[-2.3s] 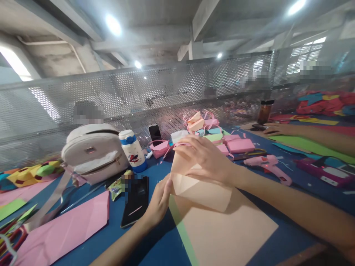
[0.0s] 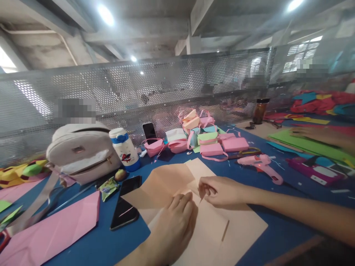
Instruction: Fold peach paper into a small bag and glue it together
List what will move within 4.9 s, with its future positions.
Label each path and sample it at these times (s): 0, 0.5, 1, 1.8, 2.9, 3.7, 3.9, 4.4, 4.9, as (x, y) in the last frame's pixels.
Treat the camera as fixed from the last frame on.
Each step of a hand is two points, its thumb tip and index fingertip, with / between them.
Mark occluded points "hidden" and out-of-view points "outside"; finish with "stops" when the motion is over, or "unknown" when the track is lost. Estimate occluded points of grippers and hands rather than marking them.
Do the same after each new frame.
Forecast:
creased peach paper sheet: (180, 196) (190, 200) (188, 203) (185, 195) (176, 194) (180, 186) (178, 185) (176, 178) (179, 173)
left hand: (191, 212)/(198, 211) (193, 213)/(194, 214) (196, 223)/(200, 211) (192, 207)/(195, 203) (191, 213)/(193, 201) (176, 209)/(190, 187) (179, 209)/(193, 183) (172, 200)/(185, 203) (169, 187)/(177, 189)
right hand: (210, 197)/(203, 194) (202, 196)/(203, 196) (202, 199)/(203, 197) (204, 195)/(201, 199) (201, 190)/(200, 187) (195, 188)/(193, 180) (192, 189)/(192, 182) (192, 185)/(191, 182) (189, 182)/(185, 183)

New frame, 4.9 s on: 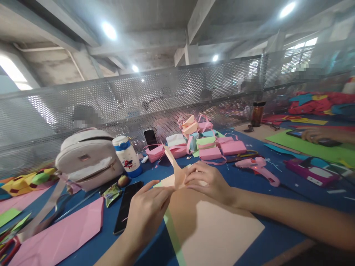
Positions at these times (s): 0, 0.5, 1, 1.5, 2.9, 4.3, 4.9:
creased peach paper sheet: (177, 177) (178, 176) (178, 178) (179, 187) (179, 194) (177, 201) (178, 189)
left hand: (168, 190)/(176, 192) (171, 191)/(177, 190) (166, 207)/(176, 187) (172, 221)/(185, 199) (172, 230)/(187, 208) (176, 230)/(192, 213) (167, 216)/(183, 199)
right hand: (186, 185)/(183, 187) (185, 185)/(183, 186) (189, 179)/(188, 182) (195, 186)/(193, 188) (195, 190)/(194, 192) (191, 205)/(192, 205) (190, 192)/(195, 195)

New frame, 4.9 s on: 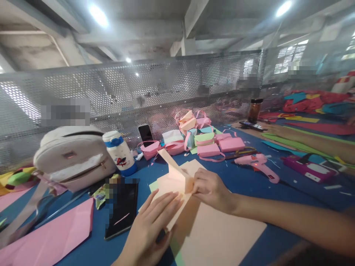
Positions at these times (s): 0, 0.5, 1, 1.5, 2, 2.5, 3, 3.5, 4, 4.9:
creased peach paper sheet: (176, 189) (172, 180) (172, 181) (170, 179) (167, 178) (170, 177) (174, 178) (176, 182) (175, 192) (171, 191)
left hand: (165, 219)/(183, 200) (171, 193)/(175, 195) (168, 196)/(165, 207) (166, 197)/(169, 203) (162, 195)/(167, 206) (167, 199)/(170, 201) (173, 193)/(171, 198) (182, 212)/(187, 211) (177, 203)/(171, 204) (178, 205)/(175, 206)
right hand: (190, 191)/(195, 195) (176, 188)/(182, 191) (183, 193)/(188, 191) (180, 196)/(187, 198) (176, 199)/(180, 198) (178, 199)/(184, 197) (178, 194)/(185, 191) (196, 197)/(193, 196) (188, 212)/(189, 213) unknown

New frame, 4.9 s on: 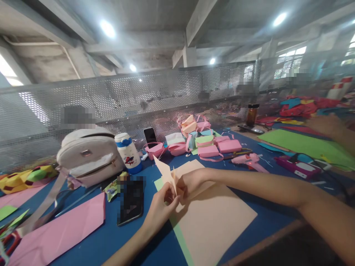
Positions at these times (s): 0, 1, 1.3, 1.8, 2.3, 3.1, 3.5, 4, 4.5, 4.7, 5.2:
creased peach paper sheet: (175, 183) (176, 184) (177, 176) (173, 188) (165, 192) (169, 193) (172, 193) (174, 194) (178, 194) (177, 186) (169, 173)
left hand: (180, 194)/(178, 196) (176, 192)/(176, 190) (169, 187)/(168, 172) (164, 190)/(160, 170) (161, 191)/(149, 171) (165, 194)/(157, 173) (168, 195)/(167, 178) (170, 196)/(166, 176) (163, 193)/(161, 174) (165, 193)/(166, 175) (159, 188)/(161, 172)

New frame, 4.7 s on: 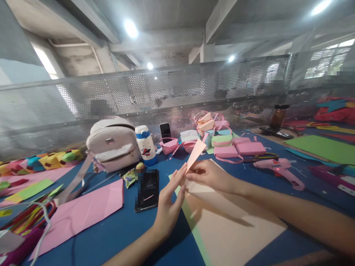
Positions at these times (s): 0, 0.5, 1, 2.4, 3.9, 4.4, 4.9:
creased peach paper sheet: (199, 181) (191, 167) (187, 171) (188, 181) (187, 168) (185, 167) (194, 161)
left hand: (185, 186)/(187, 168) (179, 180)/(183, 164) (192, 196)/(186, 164) (194, 201)/(193, 169) (191, 188)/(171, 159) (186, 186)/(164, 160) (181, 180)/(159, 156)
right hand: (184, 176)/(182, 180) (178, 164)/(175, 168) (185, 169)/(183, 176) (188, 187)/(200, 193) (183, 165)/(187, 175) (180, 167)/(184, 174) (194, 162)/(198, 171)

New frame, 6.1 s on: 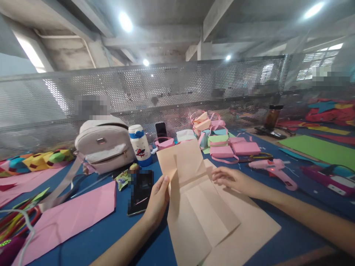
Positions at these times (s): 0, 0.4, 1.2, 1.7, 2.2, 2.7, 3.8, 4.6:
creased peach paper sheet: (194, 198) (196, 201) (196, 202) (195, 204) (197, 205) (199, 205) (221, 215) (221, 217)
left hand: (172, 175)/(176, 173) (177, 176)/(179, 176) (174, 178)/(178, 180) (174, 179)/(179, 182) (175, 180)/(182, 180) (176, 180)/(181, 181) (175, 202)/(184, 179) (181, 208)/(192, 190)
right hand: (215, 179)/(211, 175) (203, 177)/(205, 180) (198, 182)/(197, 181) (198, 181)/(199, 182) (191, 182)/(194, 184) (186, 179)/(188, 183) (205, 187)/(204, 195) (208, 196)/(204, 196)

